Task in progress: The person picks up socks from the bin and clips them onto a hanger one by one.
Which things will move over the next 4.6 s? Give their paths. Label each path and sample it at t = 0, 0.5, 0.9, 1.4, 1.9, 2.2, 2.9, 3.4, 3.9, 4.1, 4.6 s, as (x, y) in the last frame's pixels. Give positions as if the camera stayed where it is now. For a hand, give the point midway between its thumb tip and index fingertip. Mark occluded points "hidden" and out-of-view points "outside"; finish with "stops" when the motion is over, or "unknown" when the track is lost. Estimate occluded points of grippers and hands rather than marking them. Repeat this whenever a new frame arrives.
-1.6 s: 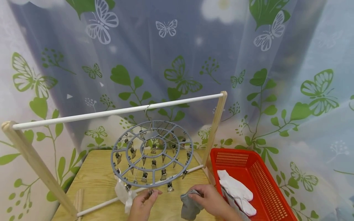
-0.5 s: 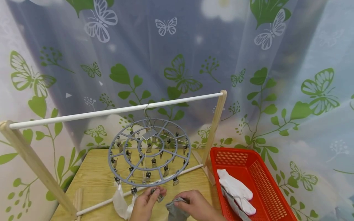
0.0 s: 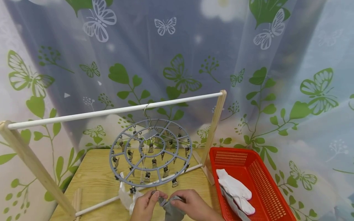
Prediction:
gray sock: (173, 209) (171, 209) (171, 206) (171, 208) (169, 208) (169, 208) (169, 209) (160, 207) (155, 204) (152, 204) (146, 201)
left hand: (163, 188) (163, 187) (163, 188) (164, 188) (164, 189) (164, 188) (163, 185) (158, 183) (151, 183) (148, 182) (141, 180)
right hand: (169, 196) (168, 197) (168, 197) (168, 194) (168, 192) (168, 192) (168, 191) (169, 194) (174, 192) (176, 192) (179, 190)

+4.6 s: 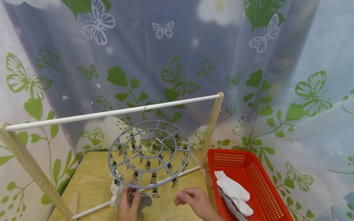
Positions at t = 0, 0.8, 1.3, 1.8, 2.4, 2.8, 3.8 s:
gray sock: (144, 202) (128, 203) stops
left hand: (139, 182) (149, 191) (157, 182) (161, 187) (164, 192) (159, 191) (158, 189)
right hand: (177, 191) (179, 191) (181, 190) (184, 187) (193, 179) (200, 174) (221, 167)

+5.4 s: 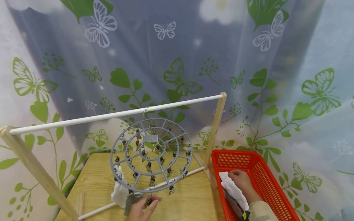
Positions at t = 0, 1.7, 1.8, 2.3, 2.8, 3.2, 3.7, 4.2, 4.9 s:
white sock: (236, 194) (234, 194) (233, 194) (237, 190) (236, 188) (232, 182) (230, 180) (225, 178) (207, 183)
right hand: (227, 171) (224, 182) (225, 181) (226, 172) (229, 169) (232, 166) (231, 162) (227, 154) (203, 168)

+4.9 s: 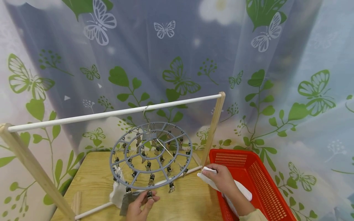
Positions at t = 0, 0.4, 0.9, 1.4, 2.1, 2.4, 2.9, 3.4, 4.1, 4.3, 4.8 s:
white sock: (210, 180) (199, 188) (189, 204) (179, 208) (172, 212) (169, 212) (166, 211) (167, 211) (168, 211) (165, 211) (154, 208)
left hand: (156, 188) (159, 187) (163, 190) (163, 189) (161, 186) (161, 188) (162, 188) (162, 187) (162, 187) (161, 186) (154, 182)
right hand: (201, 167) (192, 178) (183, 187) (176, 191) (168, 196) (166, 198) (165, 196) (165, 195) (164, 194) (165, 194) (174, 192)

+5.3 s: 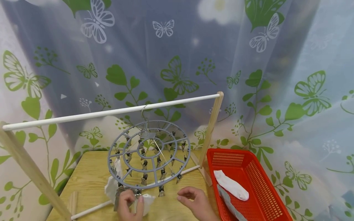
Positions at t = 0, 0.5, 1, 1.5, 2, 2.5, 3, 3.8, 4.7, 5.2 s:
white sock: (145, 204) (131, 206) stops
white sock: (231, 185) (231, 185) (231, 185) (231, 185) (231, 185) (231, 185) (231, 185) (231, 185) (231, 185) (224, 184)
left hand: (143, 195) (159, 184) (165, 181) (170, 182) (170, 183) (168, 186) (165, 186) (162, 186) stops
right hand: (178, 190) (179, 189) (180, 188) (184, 185) (192, 179) (201, 172) (206, 168) (218, 164) (221, 173) (219, 172)

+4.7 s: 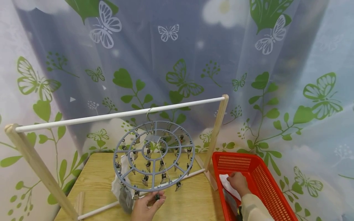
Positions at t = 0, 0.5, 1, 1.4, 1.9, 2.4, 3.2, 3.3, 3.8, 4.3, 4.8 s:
white sock: (230, 187) (228, 187) (229, 188) (231, 190) (226, 188) (222, 182) (215, 174) (214, 176) (205, 181) (193, 191) (184, 205)
right hand: (227, 177) (225, 176) (225, 182) (224, 180) (224, 173) (220, 166) (211, 167) (210, 167) (205, 173) (197, 183) (186, 191)

